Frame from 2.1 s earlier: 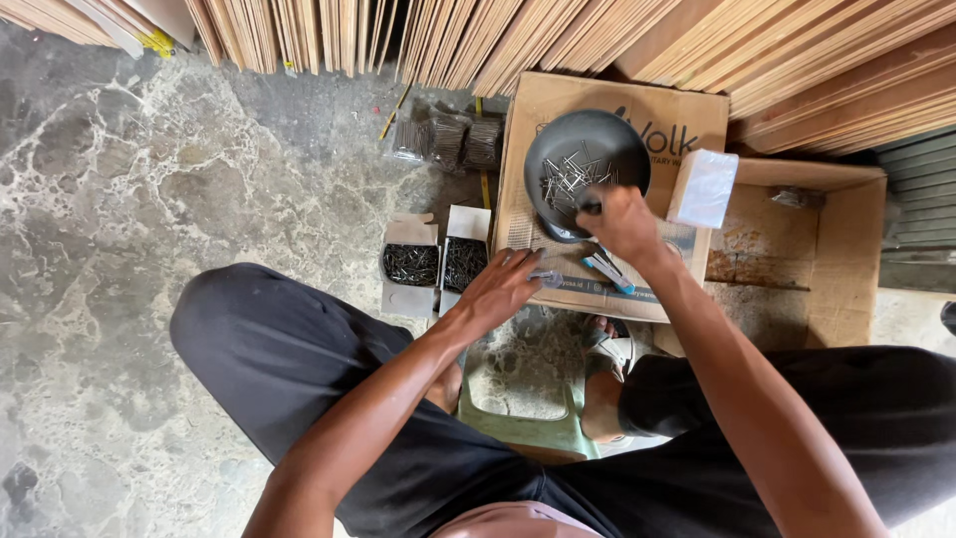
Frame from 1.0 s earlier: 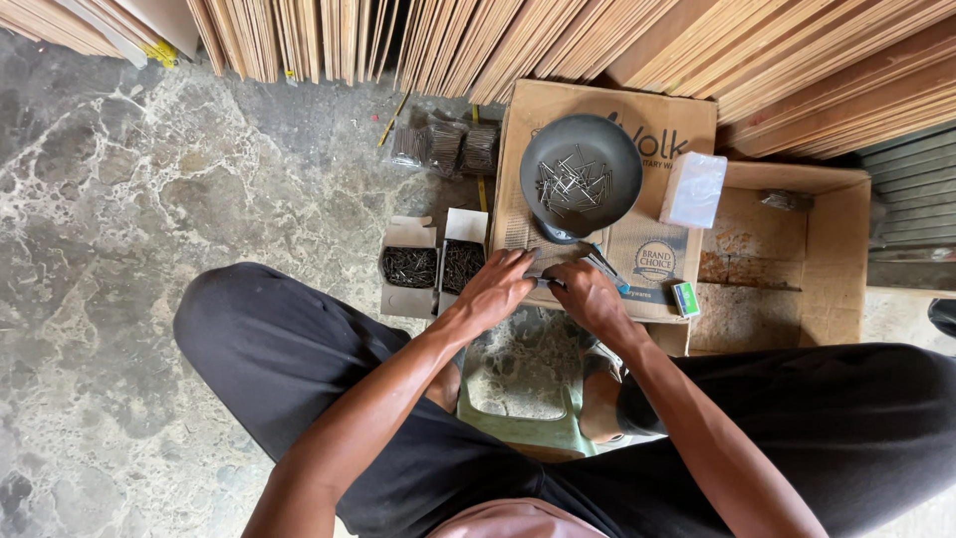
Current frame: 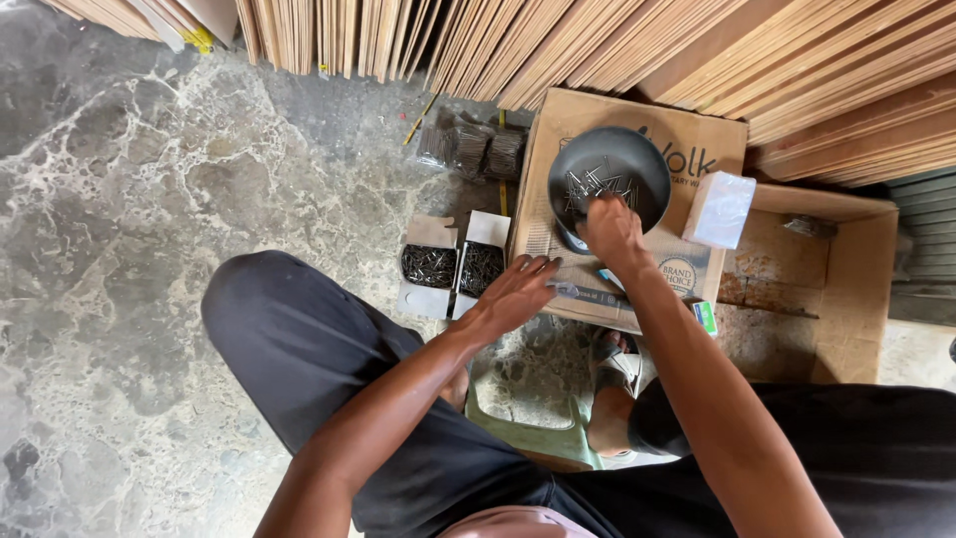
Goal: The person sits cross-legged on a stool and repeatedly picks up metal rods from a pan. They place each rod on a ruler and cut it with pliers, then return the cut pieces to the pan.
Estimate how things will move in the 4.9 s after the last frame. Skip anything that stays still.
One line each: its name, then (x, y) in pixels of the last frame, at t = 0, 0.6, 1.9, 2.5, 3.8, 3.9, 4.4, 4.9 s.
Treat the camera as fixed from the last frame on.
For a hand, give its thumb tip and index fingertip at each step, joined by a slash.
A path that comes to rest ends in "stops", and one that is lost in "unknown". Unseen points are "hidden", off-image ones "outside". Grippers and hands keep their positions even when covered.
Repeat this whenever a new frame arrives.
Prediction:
small bunch of metal nails: hidden (591, 207) (567, 288) hidden hidden hidden hidden hidden
small bunch of metal nails: hidden hidden hidden hidden (594, 210) (592, 209) (615, 223) (588, 299)
left hand: (547, 288)/(546, 288) (551, 285)/(542, 291) (546, 289)/(540, 296) (546, 287)/(546, 294) (540, 300)/(531, 308) (542, 300)/(539, 307) (547, 291)/(540, 297) (553, 294)/(544, 304)
right hand: (576, 227)/(593, 216) (576, 226)/(595, 221) (564, 295)/(566, 283) (588, 250)/(591, 246) (585, 226)/(597, 222) (581, 225)/(599, 219) (600, 232)/(609, 225) (583, 308)/(590, 303)

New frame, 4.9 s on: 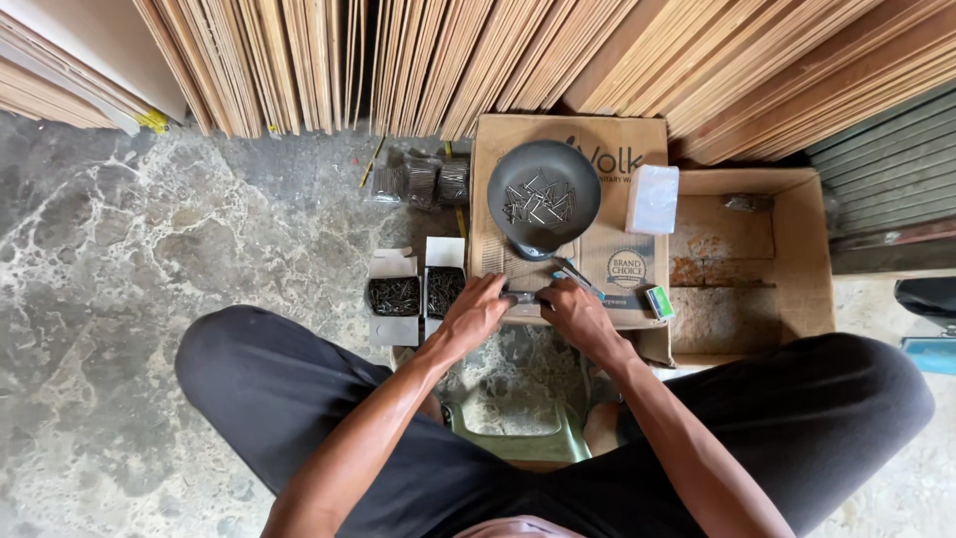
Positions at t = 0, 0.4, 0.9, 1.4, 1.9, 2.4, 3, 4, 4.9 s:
small bunch of metal nails: (539, 299) (526, 300) (527, 295) (517, 298) hidden hidden hidden hidden hidden
small bunch of metal nails: hidden hidden hidden hidden hidden hidden hidden (558, 235) (515, 295)
right hand: (536, 308)/(543, 302) (528, 309)/(532, 306) (525, 301)/(526, 296) (521, 306)/(519, 302) (524, 309)/(524, 308) (513, 310)/(518, 305) (542, 223)/(547, 219) (543, 252)/(547, 241) (521, 303)/(525, 307)

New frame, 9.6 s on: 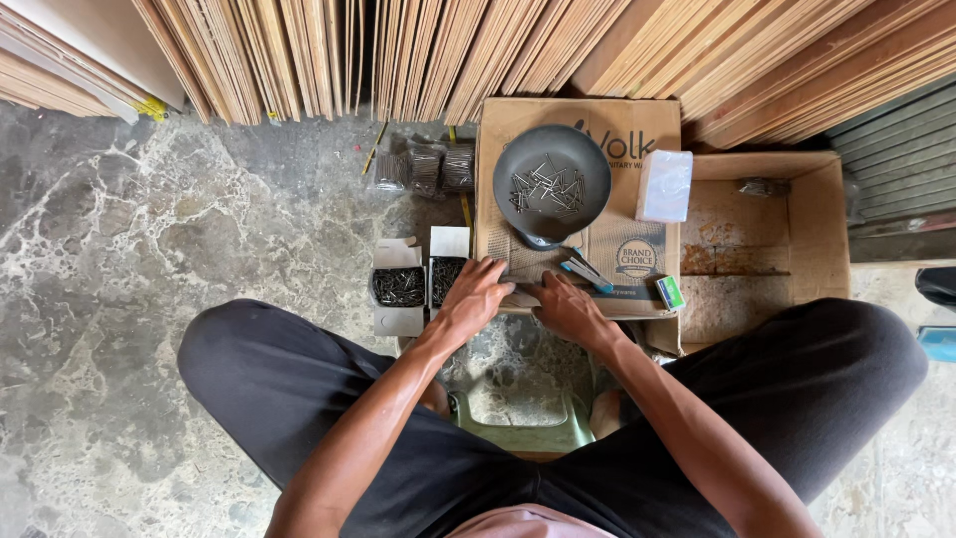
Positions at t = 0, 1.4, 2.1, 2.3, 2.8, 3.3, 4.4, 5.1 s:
small bunch of metal nails: hidden hidden hidden hidden hidden (530, 195) (538, 276) (525, 285)
right hand: (536, 309)/(527, 291) (529, 300)/(520, 289) (530, 301)/(520, 283) (530, 303)/(521, 288) (538, 298)/(533, 295) (523, 208)/(535, 195) (520, 281)/(524, 277) (522, 286)/(524, 284)

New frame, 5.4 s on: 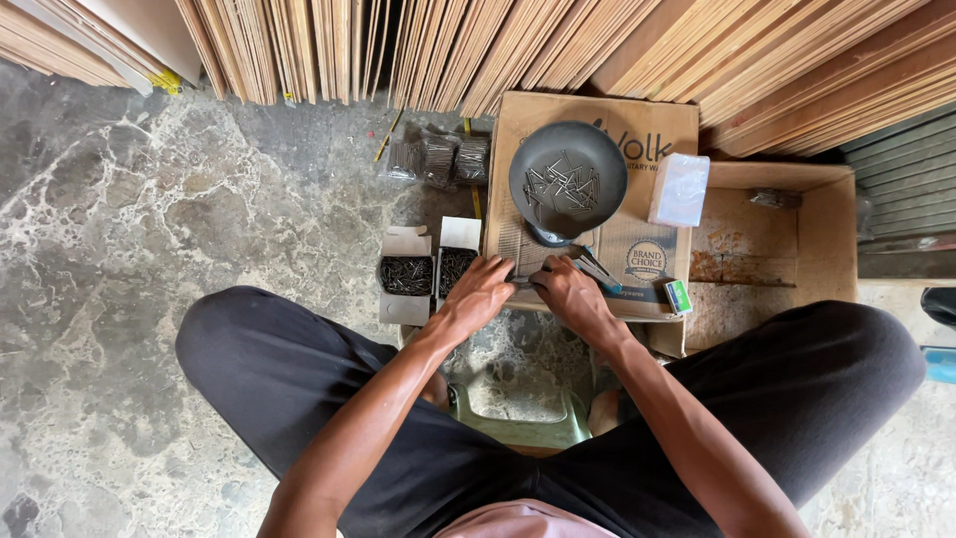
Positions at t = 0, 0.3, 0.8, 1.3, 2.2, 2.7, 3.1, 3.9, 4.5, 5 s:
small bunch of metal nails: hidden hidden hidden hidden (549, 203) (571, 213) (547, 287) hidden hidden hidden
right hand: (533, 287)/(536, 285) (547, 298)/(546, 293) (544, 275)/(541, 274) (549, 212)/(563, 211) (539, 219)/(559, 209) (546, 228)/(556, 216) (537, 294)/(531, 284) (534, 295)/(543, 299) (539, 299)/(544, 302) (567, 245)/(575, 237)

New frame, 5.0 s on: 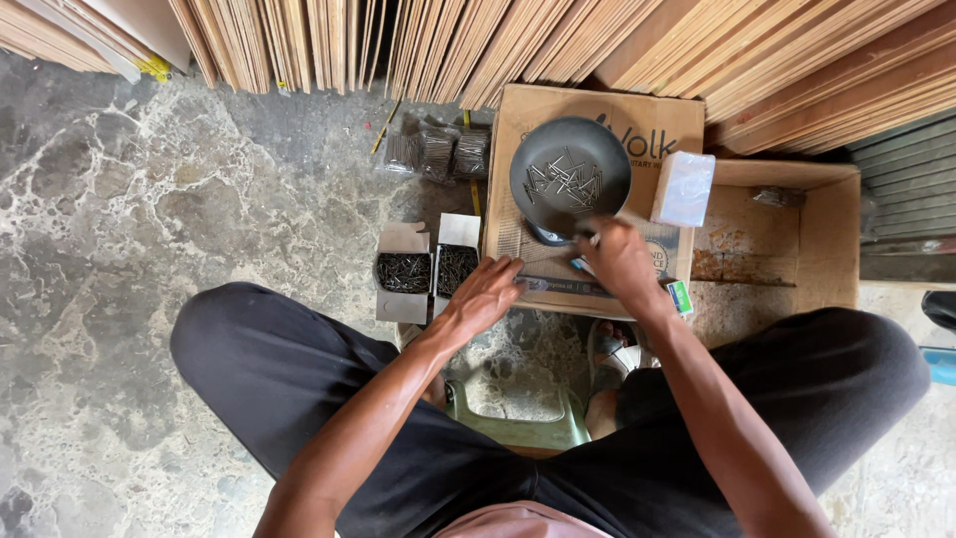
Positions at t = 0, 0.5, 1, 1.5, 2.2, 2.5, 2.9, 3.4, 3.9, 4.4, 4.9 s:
small bunch of metal nails: hidden hidden (574, 180) (583, 196) (575, 208) (554, 276) (536, 285) (534, 286) hidden hidden hidden
right hand: (570, 246)/(577, 238) (567, 207)/(584, 198) (559, 188)/(568, 177) (573, 202)/(571, 191) (556, 214)/(556, 201) (544, 280)/(538, 270) (531, 291)/(530, 282) (536, 292)/(537, 290) (541, 296)/(540, 291) (587, 221)/(586, 210) (582, 193)/(584, 182)

